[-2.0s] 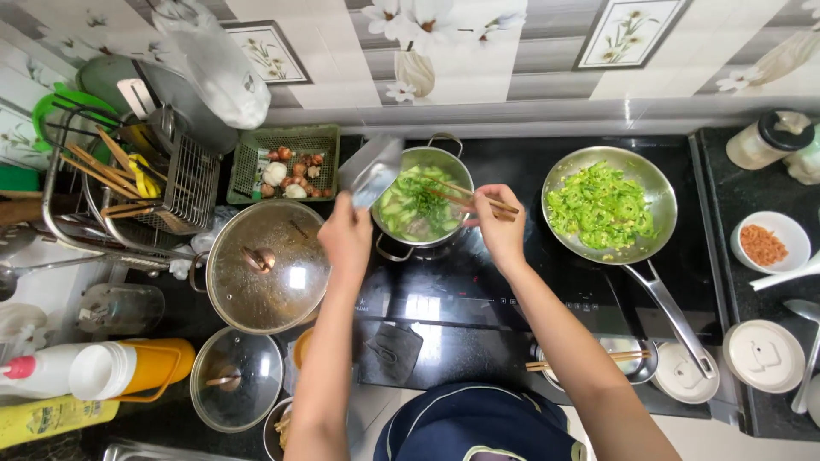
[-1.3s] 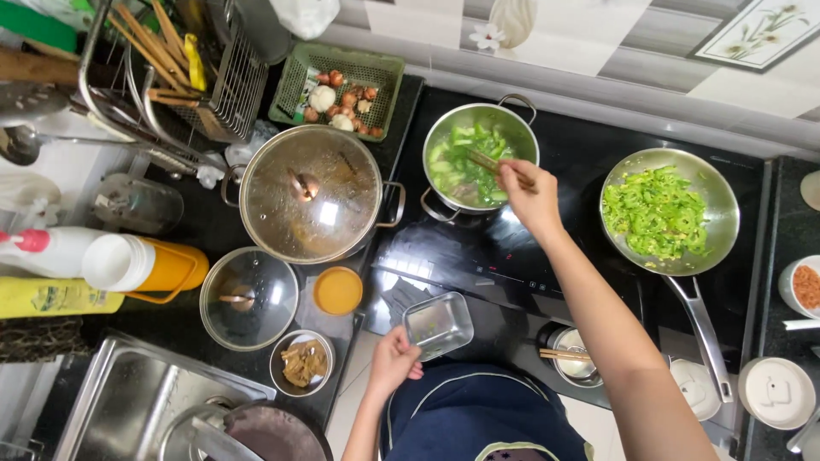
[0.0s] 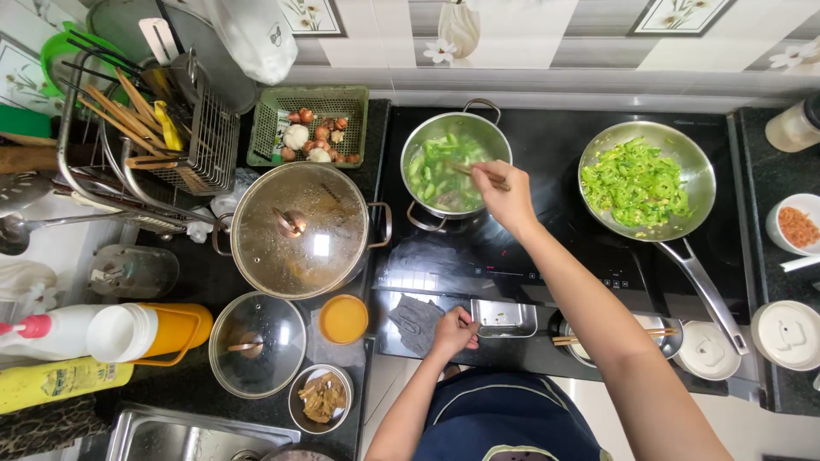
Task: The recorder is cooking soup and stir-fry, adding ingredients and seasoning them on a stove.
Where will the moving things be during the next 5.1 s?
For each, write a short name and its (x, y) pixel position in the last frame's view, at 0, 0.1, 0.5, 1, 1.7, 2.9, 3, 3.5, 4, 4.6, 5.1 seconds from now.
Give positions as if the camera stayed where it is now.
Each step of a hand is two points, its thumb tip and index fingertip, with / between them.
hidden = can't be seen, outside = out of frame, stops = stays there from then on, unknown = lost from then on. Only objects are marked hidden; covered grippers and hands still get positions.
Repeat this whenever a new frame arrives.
pair of wooden chopsticks: (477, 174) (464, 180) (485, 170) (477, 155) (509, 184) (526, 318) (516, 313) (511, 307) (529, 299) stops
left hand: (477, 324)/(471, 323) (476, 323)/(472, 321) (453, 332)/(452, 326) (447, 335)/(448, 329) (451, 330)/(452, 324) (469, 319)/(466, 307) (462, 317)/(466, 312) (446, 314)/(448, 308) (464, 301)/(458, 287) (496, 320)/(487, 310) (518, 320)/(509, 311)
right hand: (475, 172)/(473, 167) (472, 171)/(467, 169) (486, 162)/(484, 158) (485, 154)/(484, 149) (506, 185)/(506, 182) (494, 347)/(503, 334) (487, 333)/(496, 325) (481, 322)/(483, 312) (762, 206)/(767, 197) outside outside

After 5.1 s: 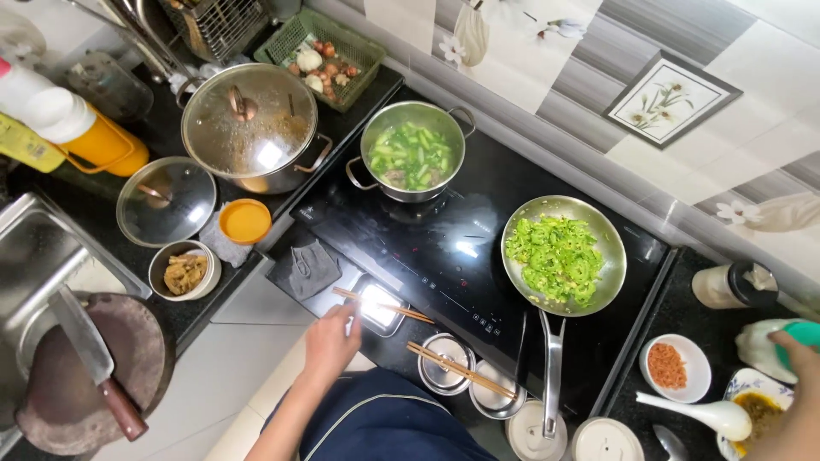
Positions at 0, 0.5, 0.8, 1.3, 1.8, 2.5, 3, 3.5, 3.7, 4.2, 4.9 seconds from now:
clear jar of white seasoning: (766, 348) (544, 294) (352, 283) (317, 284) (321, 254) (327, 239) (328, 232) (332, 229) (333, 226) stops
teal jar lid: (802, 346) (574, 298) (326, 270) (244, 217) (224, 149) stops
small white plastic spoon: hidden hidden hidden hidden (308, 238) (314, 227) (339, 236) (341, 233) (348, 226) (357, 220) (405, 135)
left hand: (358, 315)/(358, 304) (445, 290)/(464, 280) (364, 253)/(393, 270) (331, 248)/(346, 266) (312, 222)/(343, 238) (312, 208)/(342, 223) (314, 202)/(342, 213) (317, 198)/(343, 210) (318, 197)/(346, 210) (324, 192)/(356, 208) (319, 199)/(350, 212)
right hand: (769, 330)/(784, 341) (552, 331)/(597, 289) (348, 317)/(378, 257) (300, 301)/(320, 227) (311, 257)/(308, 238) (319, 243)/(323, 238) (346, 242)/(347, 245) (346, 238)/(348, 241) (356, 232)/(355, 237) (369, 227)/(368, 230) (411, 159)/(412, 149)

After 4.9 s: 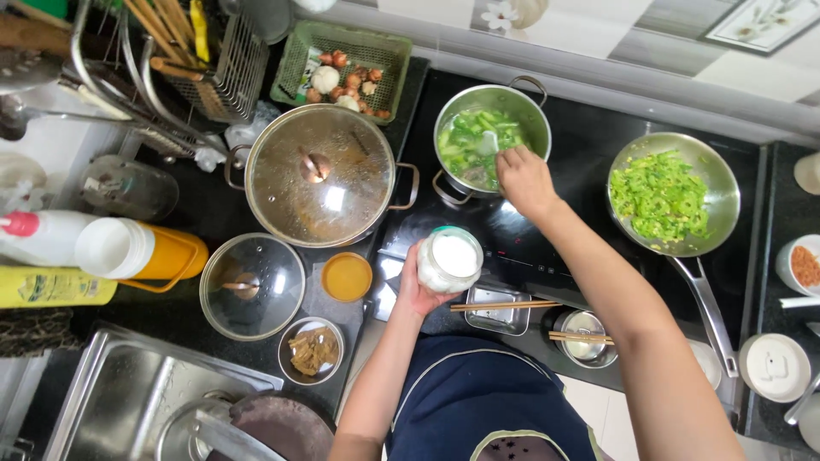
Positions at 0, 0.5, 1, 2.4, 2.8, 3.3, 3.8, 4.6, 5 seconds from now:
pair of wooden chopsticks: (504, 305) (504, 305) (504, 305) (504, 305) (504, 305) (504, 305) (506, 304) (504, 216) (532, 184)
clear jar of white seasoning: (450, 260) (454, 262) (465, 298) (650, 309) outside outside outside stops
teal jar lid: (455, 280) (455, 280) (455, 280) (763, 338) outside outside outside stops
small white plastic spoon: (489, 143) (468, 250) (482, 300) hidden hidden hidden hidden hidden hidden
left hand: (417, 241)/(450, 241) (425, 241)/(460, 245) (449, 260)/(479, 269) (624, 284)/(644, 278) (654, 293)/(651, 279) (475, 335)/(471, 326) (489, 317)/(494, 305) (518, 232)/(528, 226) (528, 186)/(539, 191)
right hand: (505, 167)/(504, 156) (495, 264)/(490, 254) (513, 263)/(504, 253) (675, 326)/(704, 281) outside unknown

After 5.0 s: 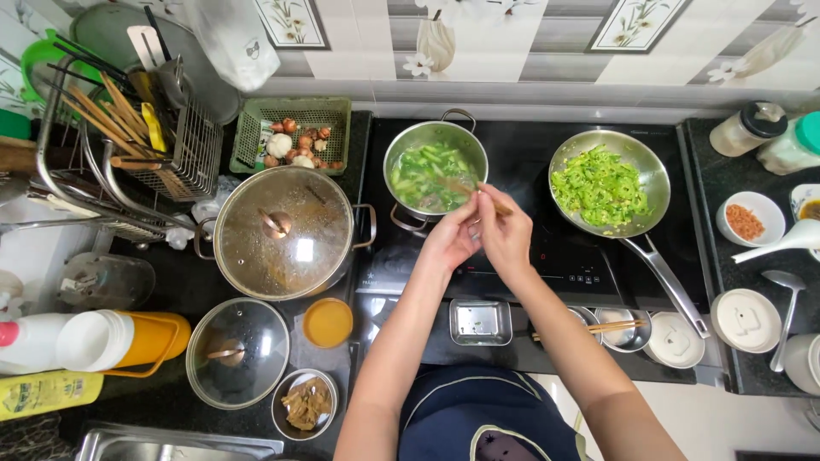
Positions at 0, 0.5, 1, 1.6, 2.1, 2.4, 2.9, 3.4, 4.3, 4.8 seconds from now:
pair of wooden chopsticks: (471, 195) (439, 171) (438, 176) (452, 169) (465, 175) (438, 183) (450, 167) (456, 156) (433, 176) (444, 193)
left hand: (471, 198)/(482, 200) (417, 307)/(427, 299) (397, 332)/(403, 321) (397, 336)/(402, 327) (402, 338)/(407, 330) (404, 335)/(410, 326) (402, 337)/(406, 328) (392, 343)/(398, 333) (398, 342)/(404, 333) (406, 336)/(412, 328)
right hand: (482, 197)/(479, 187) (437, 170)/(441, 167) (436, 166)/(434, 168) (450, 172)/(447, 166) (463, 170)/(459, 166) (435, 181)/(431, 177) (443, 164)/(441, 160) (450, 160)/(443, 153) (432, 173)/(426, 170) (452, 202)/(448, 198)

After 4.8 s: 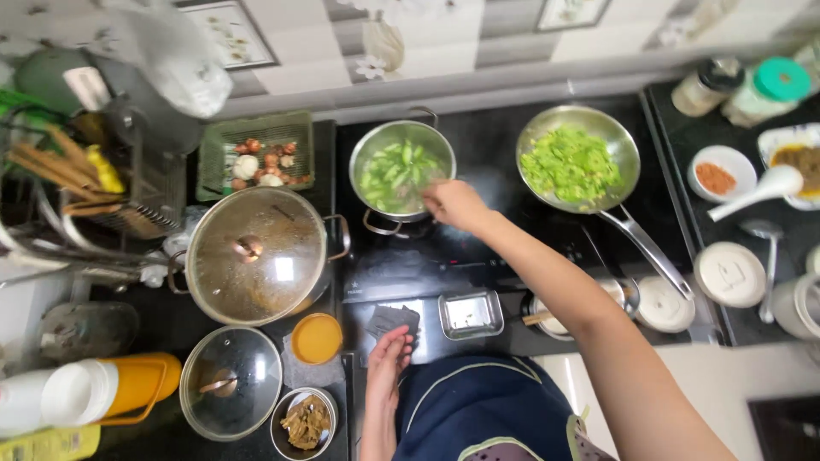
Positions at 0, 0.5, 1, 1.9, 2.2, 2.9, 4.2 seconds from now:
jar of beige seasoning: (697, 93) (697, 93) (707, 86) (674, 100) (566, 252) (462, 324) (424, 337)
black jar lid: (720, 73) (720, 73) (732, 65) (704, 73) (604, 226) (474, 319) (422, 264)
left hand: (402, 342)/(407, 332) (414, 333)/(418, 326) (445, 322)/(448, 316) (525, 284)/(527, 277) (518, 243)/(533, 237) (458, 285)/(479, 298) (416, 302)/(445, 302)
right hand: (427, 203)/(423, 199) (534, 194)/(530, 166) (687, 95)/(760, 54) (673, 106)/(696, 53) (585, 255)/(565, 202) (493, 352)/(445, 318) (451, 300)/(410, 262)

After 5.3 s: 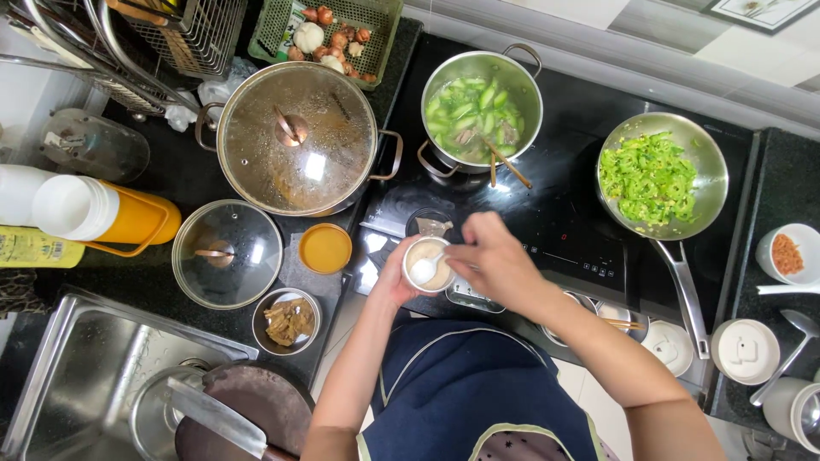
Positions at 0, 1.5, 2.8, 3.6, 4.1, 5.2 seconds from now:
jar of beige seasoning: (428, 265) (425, 258) (435, 238) (458, 293) (462, 310) (496, 302)
black jar lid: (429, 225) (429, 225) (429, 225) (429, 225) (508, 284) (517, 329)
small round white scoop: (427, 268) (434, 257) (448, 210) (453, 297) (456, 310) hidden
left hand: (413, 235)/(438, 245) (411, 227)/(431, 233) (414, 212)/(441, 216) (453, 256)/(472, 266) (464, 271)/(484, 283) (496, 261)/(519, 274)
right hand: (452, 266)/(446, 249) (444, 261)/(445, 257) (479, 215)/(473, 209) (491, 270)/(480, 226) (506, 309)/(478, 252) (486, 344)/(477, 297)

